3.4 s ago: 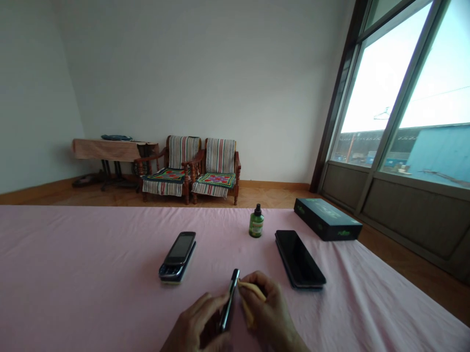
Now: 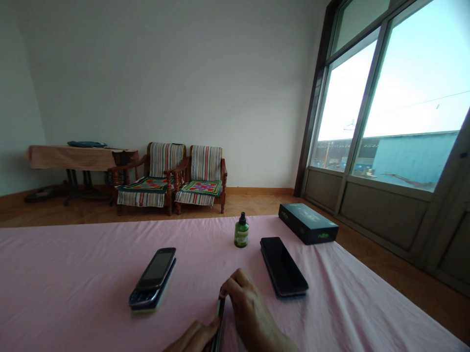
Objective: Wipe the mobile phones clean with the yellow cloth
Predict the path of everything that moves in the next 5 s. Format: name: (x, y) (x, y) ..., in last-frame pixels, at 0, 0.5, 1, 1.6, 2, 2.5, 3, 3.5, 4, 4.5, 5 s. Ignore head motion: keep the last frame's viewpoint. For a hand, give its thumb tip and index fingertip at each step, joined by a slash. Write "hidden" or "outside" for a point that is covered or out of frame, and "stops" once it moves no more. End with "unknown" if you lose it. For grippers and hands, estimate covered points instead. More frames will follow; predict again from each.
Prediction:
silver and black keypad phone: hidden hidden (217, 328) (218, 329) (217, 329) (220, 336) (222, 334) (224, 336) (223, 333) (221, 335) (211, 328)
yellow cloth: hidden hidden (222, 304) (226, 294) (223, 301) (221, 309) (228, 292) (234, 325) outside outside (253, 322)
right hand: (232, 299)/(221, 301) (233, 302)/(219, 305) (234, 299)/(222, 308) (234, 293)/(223, 299) (233, 302)/(220, 310) (233, 311)/(220, 321) (230, 291)/(218, 297) (231, 322)/(212, 325) outside outside (253, 311)/(240, 312)

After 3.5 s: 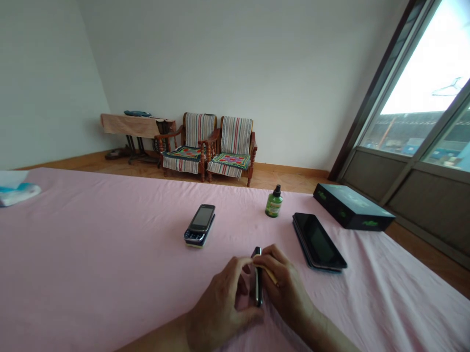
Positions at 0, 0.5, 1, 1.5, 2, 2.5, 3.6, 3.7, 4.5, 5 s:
silver and black keypad phone: (258, 278) (258, 276) (256, 277) (246, 270) (248, 272) (248, 270) (242, 272) (242, 271) (242, 270) (245, 270)
yellow cloth: (267, 273) (270, 306) (258, 302) (284, 275) (267, 267) (270, 270) (268, 275) (268, 275) (269, 272) (269, 267)
left hand: (255, 317)/(258, 268) (264, 324)/(265, 261) (247, 308)/(266, 263) (238, 275)/(248, 257) (240, 274)/(249, 261) (237, 275)/(249, 254) (234, 284)/(241, 255) (234, 281)/(240, 261) (244, 272)/(247, 272) (234, 279)/(244, 274)
right hand: (263, 270)/(248, 267) (264, 300)/(246, 293) (268, 311)/(251, 309) (284, 267)/(273, 265) (265, 262)/(252, 256) (268, 267)/(260, 274) (267, 276)/(259, 285) (265, 274)/(258, 284) (267, 260)/(258, 254) (267, 262)/(258, 263)

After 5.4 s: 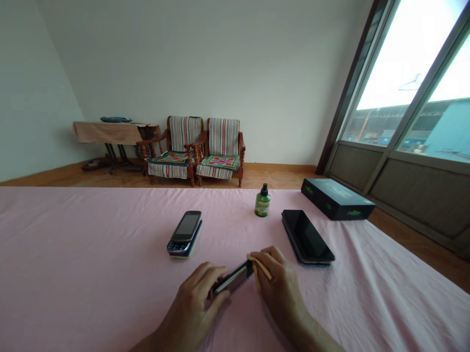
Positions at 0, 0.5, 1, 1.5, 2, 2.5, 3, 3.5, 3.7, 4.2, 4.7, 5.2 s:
silver and black keypad phone: (233, 279) (226, 282) (241, 275) (226, 276) (222, 276) (234, 273) (249, 268) (238, 273) (238, 273) (217, 265) (221, 275) (228, 273)
yellow cloth: (259, 269) (238, 293) (225, 311) (241, 283) (238, 283) (261, 276) (215, 281) (264, 278) (262, 283) (265, 265) (243, 289) (231, 301)
left hand: (223, 289)/(234, 276) (222, 289)/(225, 257) (223, 291)/(228, 257) (218, 285)/(223, 249) (218, 284)/(223, 242) (219, 282)/(224, 245) (222, 279)/(225, 243) (219, 283)/(226, 245) (218, 284)/(227, 265) (215, 271)/(216, 266) (227, 280)/(228, 272) (229, 278)/(232, 272)
right hand: (258, 263)/(245, 258) (241, 286)/(225, 280) (224, 300)/(210, 295) (239, 278)/(228, 273) (238, 282)/(224, 271) (260, 274)/(246, 262) (223, 288)/(210, 279) (264, 267)/(254, 274) (264, 271)/(257, 284) (265, 257)/(258, 248) (250, 282)/(234, 268) (238, 295)/(221, 280)

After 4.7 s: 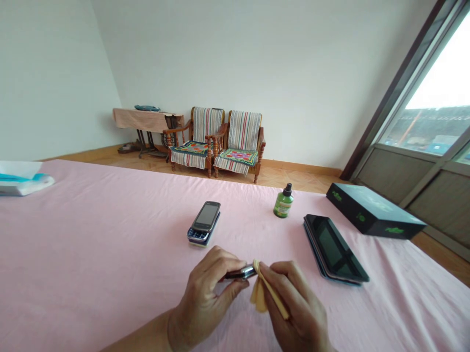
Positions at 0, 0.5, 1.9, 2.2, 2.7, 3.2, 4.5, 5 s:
silver and black keypad phone: (242, 272) (249, 271) (240, 258) (246, 267) (248, 272) (256, 284) (261, 284) (261, 284)
yellow cloth: (264, 291) (253, 302) (275, 279) (285, 272) (288, 271) (284, 270) (266, 265) (271, 277)
left hand: (247, 277)/(249, 270) (249, 276)/(253, 271) (232, 258)/(231, 236) (236, 277)/(242, 245) (235, 283)/(239, 260) (249, 322)/(253, 285) (259, 326)/(260, 298) (259, 318)/(263, 298)
right hand: (271, 285)/(256, 268) (260, 297)/(243, 278) (273, 265)/(260, 260) (282, 257)/(273, 252) (286, 256)/(276, 250) (281, 257)/(271, 253) (265, 264)/(260, 274) (267, 270)/(259, 276)

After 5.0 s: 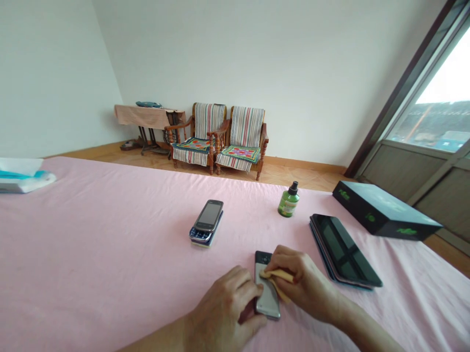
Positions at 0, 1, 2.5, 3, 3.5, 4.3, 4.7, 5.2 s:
silver and black keypad phone: (267, 286) (265, 284) (267, 284) (266, 284) (264, 276) (264, 278) (254, 282) (249, 282)
yellow cloth: (278, 281) (257, 285) (272, 338) (265, 250) (257, 303) (290, 302) (296, 286) (286, 291)
left hand: (264, 323)/(269, 302) (264, 319)/(267, 266) (267, 324)/(269, 275) (262, 319)/(270, 300) (261, 317)/(259, 289) (264, 320)/(265, 285) (252, 314)/(256, 258) (244, 330)/(240, 235)
right hand: (273, 272)/(265, 279) (264, 293)/(252, 295) (282, 333)/(269, 338) (264, 247)/(254, 251) (264, 303)/(252, 315) (286, 287)/(278, 288) (293, 270)/(285, 269) (278, 278)/(268, 280)

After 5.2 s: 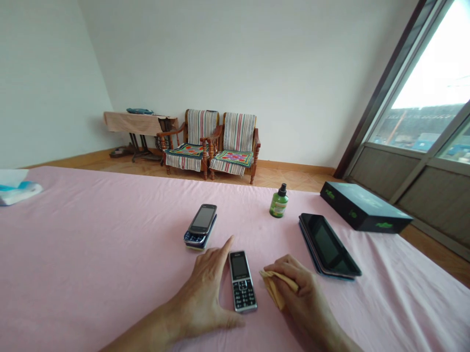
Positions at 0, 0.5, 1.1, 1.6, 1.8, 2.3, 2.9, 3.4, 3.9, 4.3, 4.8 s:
silver and black keypad phone: (242, 282) (243, 284) (243, 280) (269, 255) (288, 248) (298, 242) stops
yellow cloth: (276, 286) (242, 258) (281, 313) (308, 286) (306, 286) (302, 286) (303, 285) (302, 287) (303, 285) (300, 286) (296, 286)
dark grey touchscreen phone: (203, 218) (203, 218) (203, 218) (203, 218) (203, 218) (203, 218) (203, 218) (207, 218) (242, 256) (253, 285) (252, 287)
left hand: (239, 328)/(233, 237) (242, 330)/(239, 253) (243, 331)/(240, 245) (272, 288)/(266, 230) (289, 273)/(283, 222) (304, 270)/(293, 220) (267, 248)/(269, 211) (212, 223)/(205, 199) (241, 268)/(243, 234) (258, 300)/(251, 244) (258, 339)/(254, 240)
right hand: (268, 275)/(259, 278) (244, 256)/(234, 265) (272, 305)/(262, 319) (306, 278)/(295, 269) (306, 280)/(296, 270) (303, 277)/(291, 269) (301, 276)/(291, 268) (299, 279)/(291, 270) (300, 277)/(290, 270) (298, 277)/(288, 270) (294, 277)/(285, 271)

